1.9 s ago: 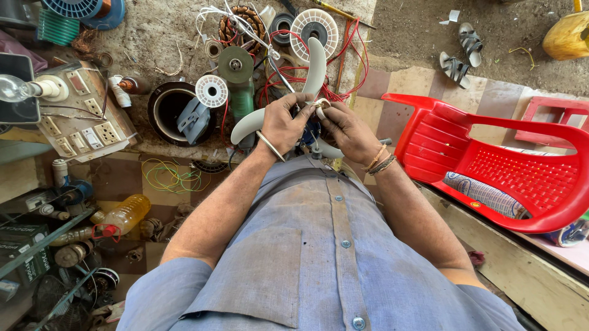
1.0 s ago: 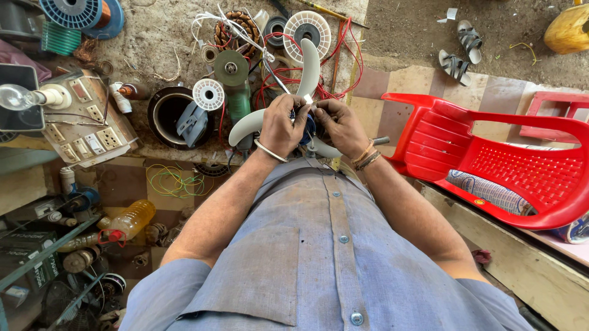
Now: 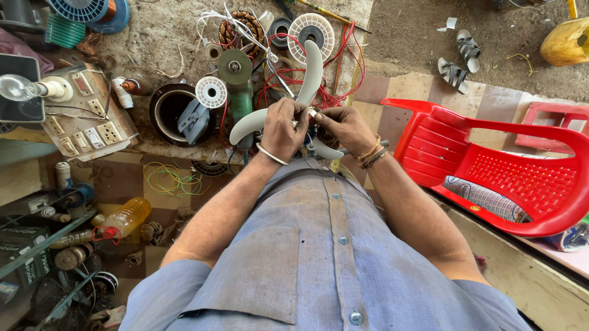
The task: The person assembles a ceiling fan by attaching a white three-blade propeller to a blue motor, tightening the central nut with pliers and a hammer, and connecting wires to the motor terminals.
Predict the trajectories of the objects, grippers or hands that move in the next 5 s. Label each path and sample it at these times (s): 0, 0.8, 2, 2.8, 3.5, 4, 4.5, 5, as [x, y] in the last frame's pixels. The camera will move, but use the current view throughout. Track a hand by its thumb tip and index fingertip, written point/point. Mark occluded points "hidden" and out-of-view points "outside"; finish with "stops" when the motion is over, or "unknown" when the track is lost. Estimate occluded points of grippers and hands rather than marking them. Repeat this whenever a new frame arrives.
small roll of white tape: [314, 114] [312, 119] [320, 107] [317, 99] [320, 113] [322, 108] [331, 106] hidden
left hand: [307, 112]/[303, 110] [307, 113]/[300, 113] [308, 111]/[307, 106] [310, 115]/[312, 108] [316, 113]/[314, 109] [317, 107]/[314, 94] [314, 113]/[315, 108] [312, 111]/[310, 106]
right hand: [317, 115]/[313, 122] [315, 124]/[312, 128] [327, 108]/[316, 107] [327, 105]/[314, 101] [334, 100]/[325, 105] [323, 112]/[322, 107] [341, 116]/[323, 96] [316, 110]/[316, 111]

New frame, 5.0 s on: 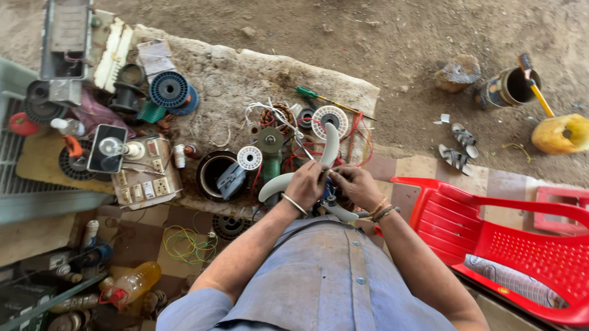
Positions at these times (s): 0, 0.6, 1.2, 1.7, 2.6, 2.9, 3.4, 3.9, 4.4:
small fan with blue motor and three white blades: [329, 189] [322, 185] [313, 183] [318, 184] [313, 184] [312, 185] [312, 188] [313, 189] [308, 188]
small roll of white tape: hidden hidden hidden [350, 165] [345, 174] [350, 181] [360, 186] [337, 174] [323, 168]
left hand: [328, 174]/[326, 170] [319, 162]/[313, 161] [303, 157]/[298, 156] [304, 168]/[304, 161] [287, 184]/[274, 171] [292, 189]/[288, 186] [309, 168]/[313, 158] [303, 184]/[301, 181] [279, 180]/[277, 180]
right hand: [332, 173]/[331, 175] [320, 162]/[324, 170] [318, 165]/[318, 165] [331, 160]/[336, 165] [328, 173]/[329, 173] [336, 176]/[334, 177] [348, 177]/[345, 172] [321, 177]/[320, 169] [311, 174]/[309, 169]

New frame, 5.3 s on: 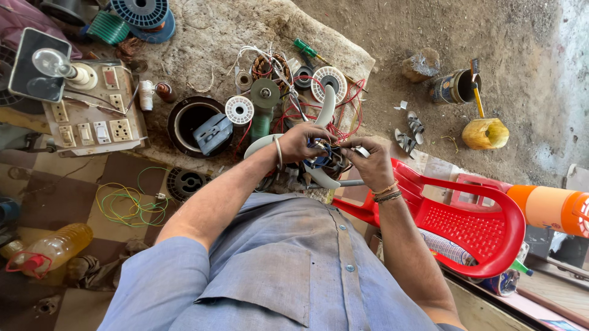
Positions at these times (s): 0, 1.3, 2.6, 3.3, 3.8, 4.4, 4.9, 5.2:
small roll of white tape: [362, 152] [364, 145] [343, 156] [342, 161] [340, 170] [334, 167] stops
left hand: [327, 158]/[339, 142] [330, 161]/[340, 154] [329, 164]/[336, 156] [330, 162]/[336, 155] [332, 163]/[334, 158] [329, 165]/[332, 159] [328, 166]/[323, 157] [326, 167]/[317, 163]
right hand: [342, 152]/[342, 145] [345, 147]/[343, 142] [346, 171]/[344, 148] [341, 173]/[343, 147] [333, 179]/[339, 161] [341, 168]/[339, 156] stops

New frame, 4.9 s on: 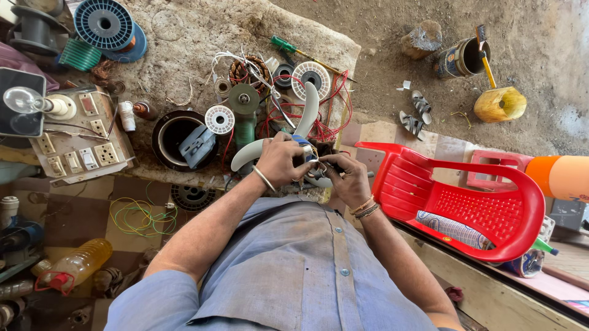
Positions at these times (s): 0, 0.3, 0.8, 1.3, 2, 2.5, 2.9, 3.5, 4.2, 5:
small roll of white tape: [317, 168] [317, 168] [318, 168] [314, 161] [312, 157] [312, 148] [318, 147] [326, 145] [324, 162] [311, 160]
left hand: [312, 168]/[307, 158] [310, 169]/[302, 165] [313, 165]/[308, 165] [309, 159]/[304, 158] [306, 161]/[306, 156] [314, 150]/[311, 133] [328, 143]/[327, 122] [314, 156]/[319, 139] [311, 151]/[311, 139] [310, 166]/[298, 163]
right hand: [324, 169]/[321, 158] [323, 167]/[320, 157] [326, 167]/[322, 157] [328, 170]/[323, 159] [325, 170]/[324, 156] [325, 169]/[323, 155] [326, 159]/[326, 148] [333, 144]/[334, 131] [322, 165]/[326, 153] [322, 165]/[321, 150]

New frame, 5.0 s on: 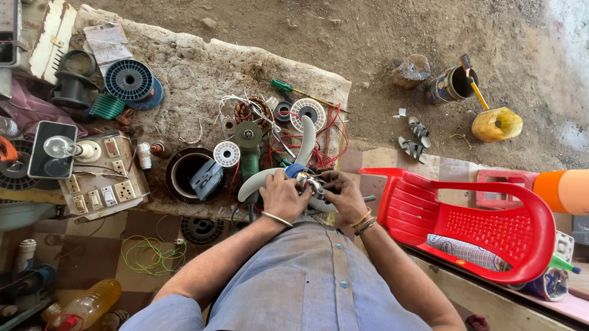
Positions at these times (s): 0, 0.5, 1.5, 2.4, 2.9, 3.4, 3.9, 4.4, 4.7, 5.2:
small fan with blue motor and three white blades: [300, 177] [301, 177] [303, 179] [308, 180] [312, 181] [315, 189] [311, 184] [313, 191] [312, 175] [311, 174]
small roll of white tape: [311, 186] [312, 185] hidden [328, 174] hidden hidden hidden hidden hidden hidden
left hand: [310, 190]/[299, 189] [312, 191]/[302, 188] [299, 169]/[288, 158] [311, 189]/[318, 174] [313, 187]/[321, 181] [311, 184]/[324, 179] [313, 175]/[319, 170] [311, 182]/[321, 179] [309, 166]/[318, 163] [310, 181]/[317, 169]
right hand: [321, 189]/[320, 176] [316, 185]/[312, 178] [325, 192]/[314, 180] [324, 173]/[314, 163] [334, 186]/[323, 180] [318, 200]/[324, 187] [320, 185]/[321, 186] [326, 203]/[326, 207] [315, 221]/[315, 213] [331, 215]/[330, 216]

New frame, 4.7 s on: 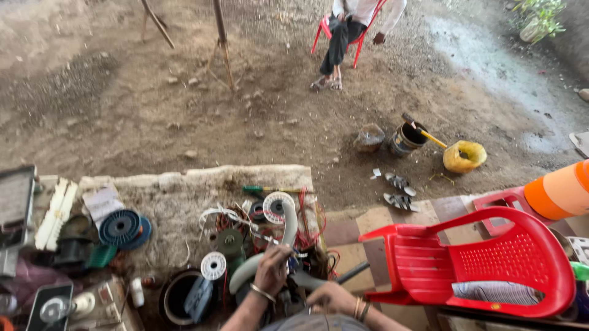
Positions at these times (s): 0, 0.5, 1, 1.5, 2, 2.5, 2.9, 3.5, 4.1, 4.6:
small fan with blue motor and three white blades: [290, 265] [288, 264] [290, 264] [287, 265] [285, 264] [283, 264] [278, 270] [281, 265] stops
left hand: [286, 257]/[292, 251] [289, 271]/[292, 258] [282, 271]/[286, 260] [293, 260]/[291, 260] [275, 260]/[278, 261] [266, 276]/[269, 280] [272, 279]/[266, 266] [292, 296]/[294, 290] [297, 275]/[295, 263] [295, 273]/[294, 264]
right hand: [306, 311]/[305, 303] [319, 299]/[320, 301] [332, 297]/[329, 298] [322, 289]/[321, 293] [298, 257]/[298, 251] [311, 274]/[315, 270] [294, 282]/[297, 275] [294, 288]/[293, 280] [299, 259]/[299, 257] [314, 267]/[311, 262]

